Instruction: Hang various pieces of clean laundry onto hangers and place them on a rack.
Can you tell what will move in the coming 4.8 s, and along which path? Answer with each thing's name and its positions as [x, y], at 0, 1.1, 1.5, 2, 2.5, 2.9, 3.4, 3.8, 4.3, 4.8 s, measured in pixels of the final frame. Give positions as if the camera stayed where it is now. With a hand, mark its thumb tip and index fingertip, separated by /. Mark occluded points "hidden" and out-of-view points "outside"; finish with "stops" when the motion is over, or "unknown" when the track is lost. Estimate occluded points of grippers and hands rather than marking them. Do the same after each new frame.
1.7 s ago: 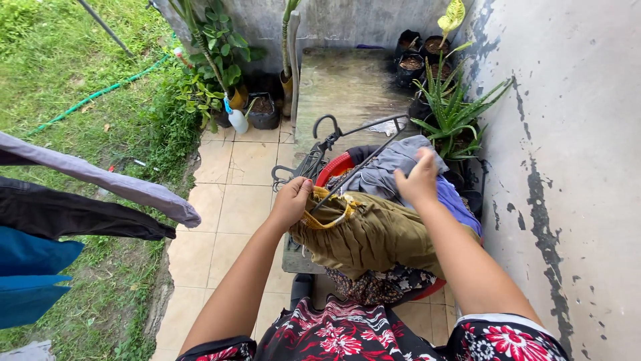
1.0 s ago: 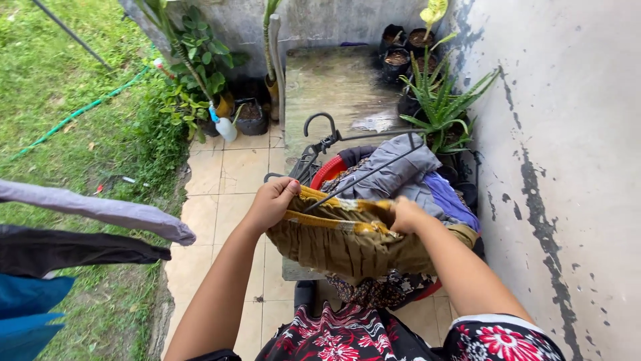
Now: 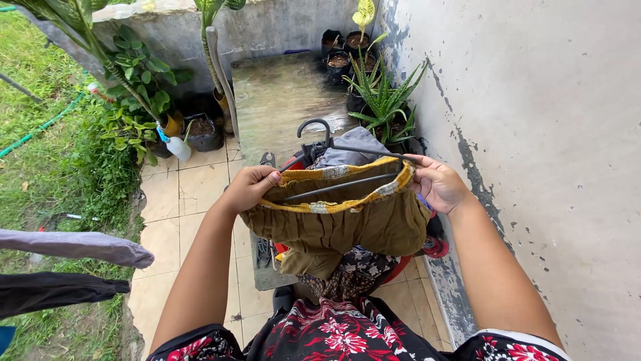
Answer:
olive trousers with yellow waistband: [335, 223] [352, 216] [351, 216] [353, 218] [356, 219] [356, 216] [353, 210] [328, 195] [338, 181] [362, 166]
dark plastic clip hanger: [335, 168] [362, 155] [361, 153] [362, 151] [363, 157] [367, 142] [355, 130] [282, 97] [271, 87] [256, 79]
left hand: [278, 175]/[279, 184] [262, 159]/[271, 149] [265, 162]/[278, 144] [272, 168]/[283, 148] [272, 174]/[284, 151] [283, 150]/[282, 149] [281, 134]/[274, 142] [208, 135]/[214, 152] [211, 140]/[217, 154] [199, 143]/[212, 159]
right hand: [417, 170]/[403, 156] [436, 164]/[430, 168] [435, 167]/[430, 172] [438, 164]/[434, 169] [437, 165]/[433, 170] [442, 156]/[437, 158] [434, 133]/[429, 135] [390, 213]/[381, 200] [419, 170]/[402, 169] [434, 107]/[427, 109]

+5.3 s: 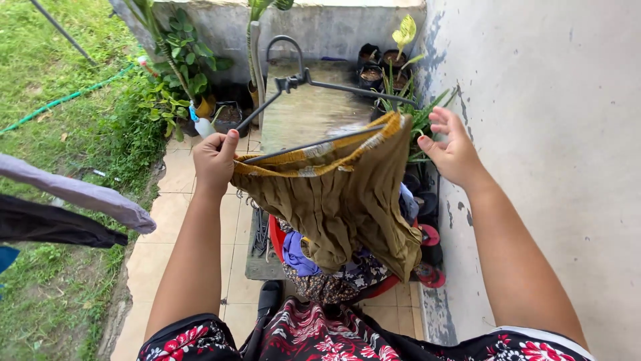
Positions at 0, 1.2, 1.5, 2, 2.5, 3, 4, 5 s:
olive trousers with yellow waistband: [335, 201] [324, 206] [323, 219] [289, 297] [187, 337] outside outside outside
dark plastic clip hanger: [306, 112] [204, 194] [159, 273] outside outside hidden hidden hidden
left hand: [234, 131]/[236, 146] [136, 152]/[150, 152] [89, 196]/[102, 195] outside outside unknown
right hand: [420, 139]/[435, 109] [338, 236]/[340, 242] [332, 324]/[333, 319] outside outside unknown

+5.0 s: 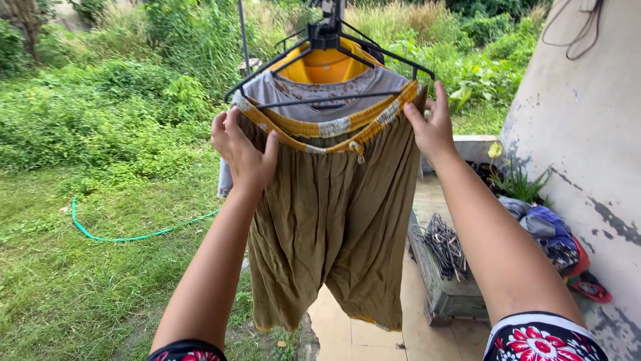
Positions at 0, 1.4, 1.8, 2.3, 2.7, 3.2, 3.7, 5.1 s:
olive trousers with yellow waistband: [330, 216] [311, 299] [311, 299] [311, 299] [311, 299] hidden hidden hidden
left hand: [272, 133]/[234, 109] [499, 227]/[495, 229] [487, 196]/[484, 197] [472, 191]/[471, 193] [452, 202]/[450, 204] [434, 211]/[429, 211] [424, 226]/[418, 225] [483, 165]/[482, 165]
right hand: [408, 105]/[438, 82] [591, 234]/[584, 233] [552, 200]/[548, 200] [524, 192]/[520, 193] [483, 193]/[479, 194] [448, 197]/[446, 198] [436, 198]/[434, 198] [510, 184]/[512, 184]

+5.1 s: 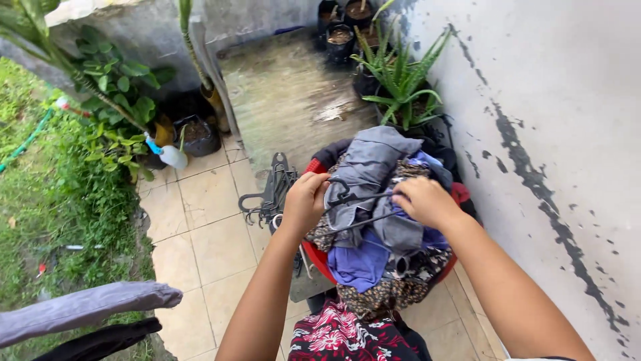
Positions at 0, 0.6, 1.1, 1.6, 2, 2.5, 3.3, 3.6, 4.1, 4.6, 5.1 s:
dark plastic hanger: [356, 209] [449, 167] [449, 156] [424, 119] [414, 145] [406, 153] [403, 142] [396, 152] [436, 162] [400, 124] [345, 139]
gray shirt with white piping: [366, 172] [366, 172] [366, 172] [366, 172] [366, 172] [366, 172] [353, 188] [362, 201] [384, 203] [397, 206] [381, 215]
purple garment: [371, 253] [419, 224] [382, 230] [363, 201] [380, 210] [396, 208] [350, 270] stops
left hand: [327, 182]/[327, 176] [418, 208]/[419, 194] [348, 220]/[350, 211] [347, 191]/[345, 187] [369, 230]/[366, 223] [391, 230]/[388, 226] [419, 228]/[421, 214] [378, 211]/[379, 207] [315, 193]/[315, 196] [345, 199]/[340, 195] [345, 234]/[347, 227]
right hand: [394, 200]/[397, 193] [489, 192]/[486, 203] [477, 186]/[478, 199] [441, 168]/[443, 178] [429, 187]/[443, 193] [421, 200]/[439, 197] [419, 188]/[434, 186] [410, 206]/[426, 192] [458, 218]/[466, 201] [424, 178]/[434, 171] [380, 179]/[384, 175]

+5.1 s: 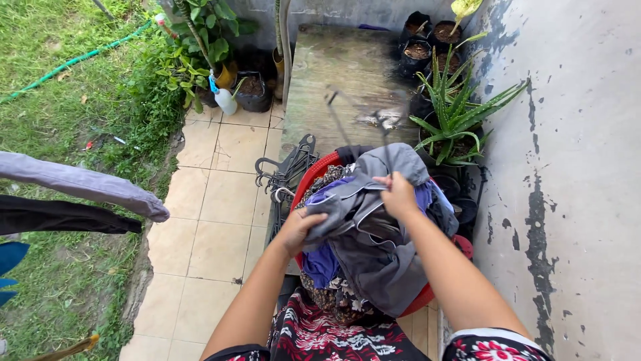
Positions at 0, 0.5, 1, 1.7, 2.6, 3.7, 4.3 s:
dark plastic hanger: [369, 135] [463, 145] [420, 163] [421, 164] [419, 189] [340, 176] [348, 182]
gray shirt with white piping: [373, 221] [387, 232] [385, 243] [382, 250] [377, 235] [384, 236] [381, 231]
left hand: [325, 216]/[330, 212] [313, 181]/[326, 181] [323, 192]/[333, 194] [311, 193]/[321, 196] [300, 184]/[299, 175] [311, 201]/[310, 202] [311, 210]/[312, 212]
right hand: [385, 187]/[389, 184] [453, 213]/[468, 211] [427, 215]/[436, 216] [422, 220]/[437, 221] [465, 218]/[473, 239] [409, 193]/[429, 177] [392, 211]/[388, 203]

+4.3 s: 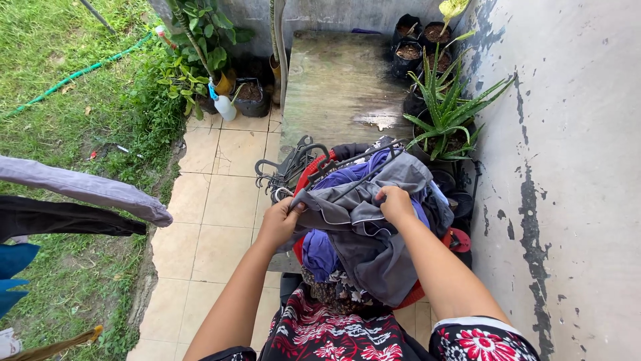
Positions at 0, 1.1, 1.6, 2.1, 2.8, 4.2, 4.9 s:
dark plastic hanger: [339, 175] [364, 161] [395, 114] [426, 68] [358, 61] outside outside
gray shirt with white piping: [369, 219] [369, 210] [378, 196] [376, 171] [325, 164] outside outside
left hand: [303, 204]/[304, 206] [317, 169]/[315, 161] [335, 112]/[332, 103] [310, 68]/[303, 16] [241, 61]/[236, 45] outside/[118, 341] outside
right hand: [383, 205]/[379, 198] [437, 180]/[430, 177] [448, 122]/[447, 108] [516, 79]/[524, 77] [476, 90]/[482, 92] outside outside

